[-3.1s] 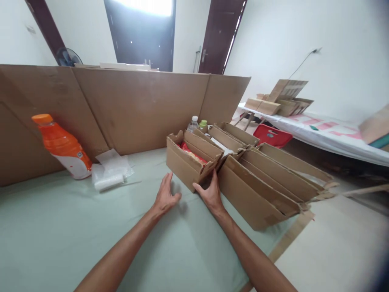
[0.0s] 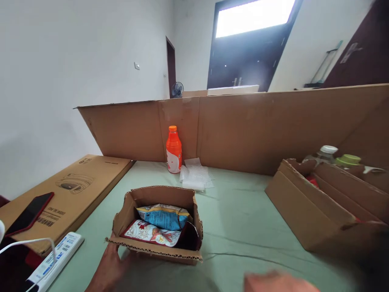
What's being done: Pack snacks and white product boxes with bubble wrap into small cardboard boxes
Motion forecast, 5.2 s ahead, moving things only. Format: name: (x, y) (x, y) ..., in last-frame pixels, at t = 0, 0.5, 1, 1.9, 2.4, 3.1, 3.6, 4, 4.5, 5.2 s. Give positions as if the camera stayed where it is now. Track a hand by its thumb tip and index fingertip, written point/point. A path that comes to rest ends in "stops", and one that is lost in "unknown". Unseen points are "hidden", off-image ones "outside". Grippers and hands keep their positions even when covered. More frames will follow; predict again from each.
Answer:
small cardboard box with blue and white snack bags: (158, 227) (152, 227) (147, 227) (154, 212) (160, 196) stops
bubble wrap piece: (194, 181) (192, 182) (204, 214) (204, 214) (207, 197) outside outside outside (212, 274) (217, 267)
right hand: (243, 286)/(227, 261) (200, 184)/(198, 178) (237, 223)/(230, 216) (193, 253)/(191, 220) (215, 193)/(212, 184) outside (245, 257)/(238, 249) (209, 237)/(206, 236) outside/(227, 271) outside/(233, 282)

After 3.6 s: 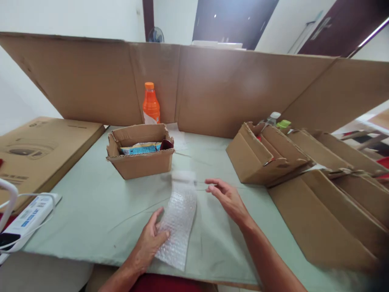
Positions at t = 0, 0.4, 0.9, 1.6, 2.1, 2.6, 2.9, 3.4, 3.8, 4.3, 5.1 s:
small cardboard box with blue and white snack bags: (142, 152) (142, 152) (142, 152) (142, 152) (142, 152) (142, 152) (142, 152) (142, 152) (142, 152) (140, 163) (129, 168)
bubble wrap piece: (179, 221) (179, 226) (181, 199) (186, 197) (184, 210) (181, 212) (179, 217) (169, 223) (182, 215) (206, 161) (138, 170)
left hand: (174, 229)/(164, 208) (168, 233)/(162, 213) (157, 217)/(168, 220) (166, 228)/(182, 217) (172, 223)/(180, 217) (171, 230)/(178, 217) (168, 219)/(173, 207) (168, 226)/(165, 208) (152, 196)/(150, 179) (122, 183)/(131, 182) (107, 194)/(107, 181)
right hand: (206, 185)/(202, 183) (182, 179)/(180, 179) (200, 222)/(193, 196) (195, 215)/(196, 203) (193, 228)/(187, 217) (188, 231)/(181, 223) (187, 237)/(182, 223) (182, 231)/(179, 220) (186, 220)/(185, 219) (204, 168)/(209, 160) (156, 164)/(153, 160)

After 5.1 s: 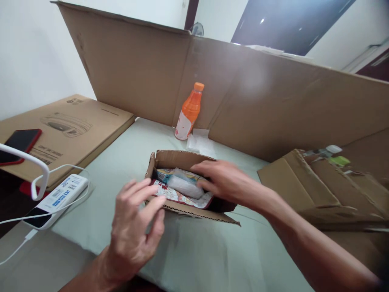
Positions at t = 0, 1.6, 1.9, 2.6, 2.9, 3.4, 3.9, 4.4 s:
small cardboard box with blue and white snack bags: (188, 187) outside outside (348, 284) (343, 277) stops
bubble wrap piece: (185, 184) outside outside outside outside outside outside (250, 257)
left hand: (157, 208)/(165, 197) (282, 275)/(259, 232) outside/(301, 247) outside outside outside outside (260, 271)/(243, 244)
right hand: (203, 181)/(197, 174) outside outside outside outside outside outside outside

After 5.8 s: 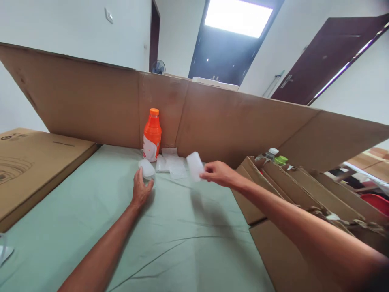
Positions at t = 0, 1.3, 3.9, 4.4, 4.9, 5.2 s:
bubble wrap piece: (195, 165) (163, 166) stops
bubble wrap piece: hidden outside (157, 186) stops
left hand: (152, 178)/(144, 166) (195, 217)/(188, 194) (160, 203)/(165, 195) (161, 204)/(166, 196) stops
right hand: (200, 172)/(205, 175) outside unknown

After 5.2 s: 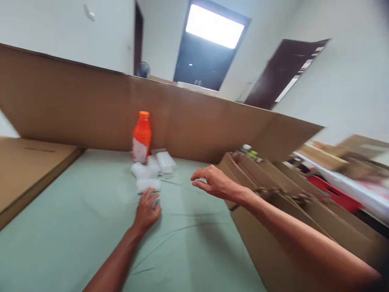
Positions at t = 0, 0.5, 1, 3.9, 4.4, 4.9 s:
flat bubble wrap sheet: hidden hidden (344, 223) (191, 233) stops
right hand: (193, 182)/(191, 182) (363, 233)/(353, 230) (357, 245)/(348, 243) unknown

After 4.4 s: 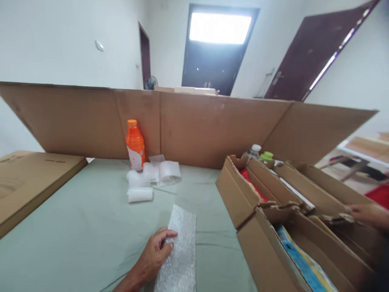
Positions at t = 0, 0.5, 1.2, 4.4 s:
small cardboard box with blue and white snack bags: (298, 253) (298, 253) (298, 253) (313, 266)
bubble wrap piece: hidden (239, 133) (167, 170) (167, 170)
left hand: (171, 245)/(178, 237) (170, 245)/(178, 235) (168, 243)/(178, 235) outside

